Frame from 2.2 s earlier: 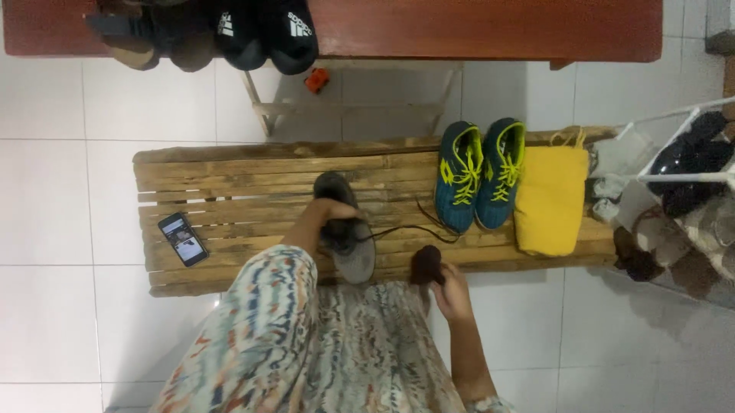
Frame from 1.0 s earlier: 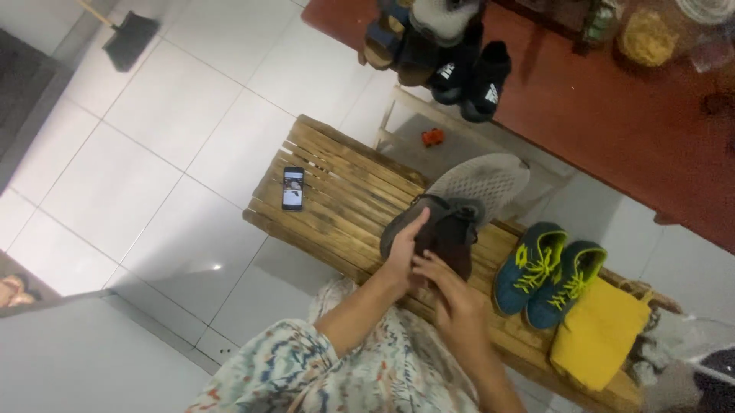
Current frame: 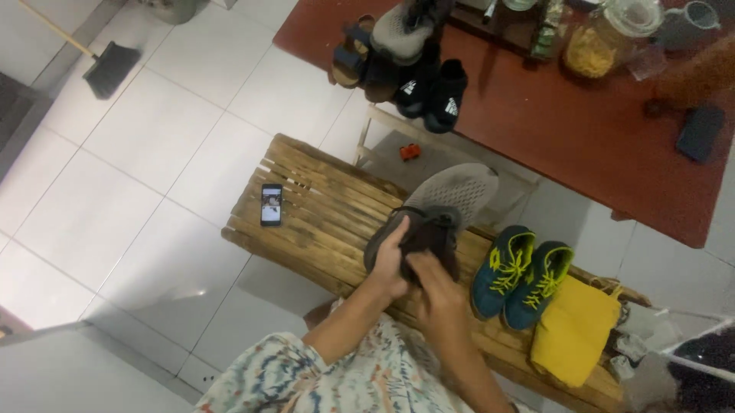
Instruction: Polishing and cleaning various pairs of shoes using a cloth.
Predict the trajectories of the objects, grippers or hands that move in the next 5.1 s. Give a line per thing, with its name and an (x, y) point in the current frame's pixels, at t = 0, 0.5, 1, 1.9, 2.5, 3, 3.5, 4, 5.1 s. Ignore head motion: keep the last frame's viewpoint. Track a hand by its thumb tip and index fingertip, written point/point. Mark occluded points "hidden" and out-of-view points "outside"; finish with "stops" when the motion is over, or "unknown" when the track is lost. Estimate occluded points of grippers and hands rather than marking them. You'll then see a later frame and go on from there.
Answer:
gray knit sneaker: (434, 215) (450, 221) (438, 225) (435, 221) (437, 218) (435, 214) (451, 211) (455, 210) (476, 190)
dark brown cloth: (428, 244) (435, 225) (456, 238) (459, 232) (444, 226) (533, 181) (520, 204) (580, 198) (564, 193)
left hand: (414, 216)/(441, 227) (442, 256)/(442, 260) (427, 281)/(434, 278) (441, 269)/(443, 263) (440, 273)/(436, 280) (431, 261)/(433, 261) (441, 261)/(436, 268) (444, 259)/(435, 262) (433, 218)/(442, 221)
right hand: (429, 289)/(410, 254) (452, 246)/(440, 215) (474, 265)/(461, 234) (457, 263)/(434, 246) (437, 264)/(425, 245) (527, 224)/(520, 184) (505, 241)/(490, 207) (570, 232)/(567, 191) (532, 214)/(589, 177)

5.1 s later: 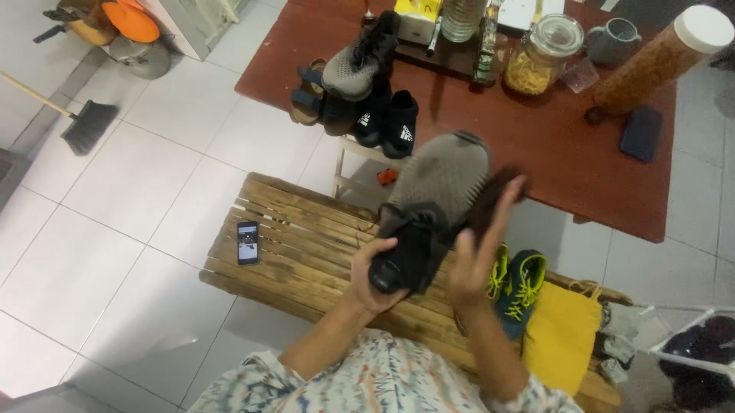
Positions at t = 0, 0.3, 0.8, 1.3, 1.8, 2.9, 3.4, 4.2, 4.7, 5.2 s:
gray knit sneaker: (427, 209) (425, 211) (381, 231) (375, 259) (385, 253) (385, 253) (385, 253) (385, 253) (385, 253) (377, 267)
dark brown cloth: (491, 204) (489, 201) (460, 255) (473, 280) (462, 276) (449, 295) (467, 297) (443, 298) (454, 309) (457, 342)
left hand: (393, 240)/(404, 242) (393, 271)/(391, 235) (377, 225)/(384, 225) (373, 254)/(377, 258) (437, 261)/(447, 262) (442, 263)/(445, 271) (471, 284)/(457, 267) (437, 296)/(427, 289) (434, 326)/(447, 303) (366, 298)/(367, 290)
right hand: (468, 227)/(510, 188) (469, 225)/(508, 197) (479, 252)/(474, 240) (500, 283)/(488, 266) (482, 281)/(483, 264) (471, 283)/(473, 282) (473, 298)/(497, 271) (460, 297)/(464, 291) (441, 305)/(459, 300) (460, 337)/(458, 331)

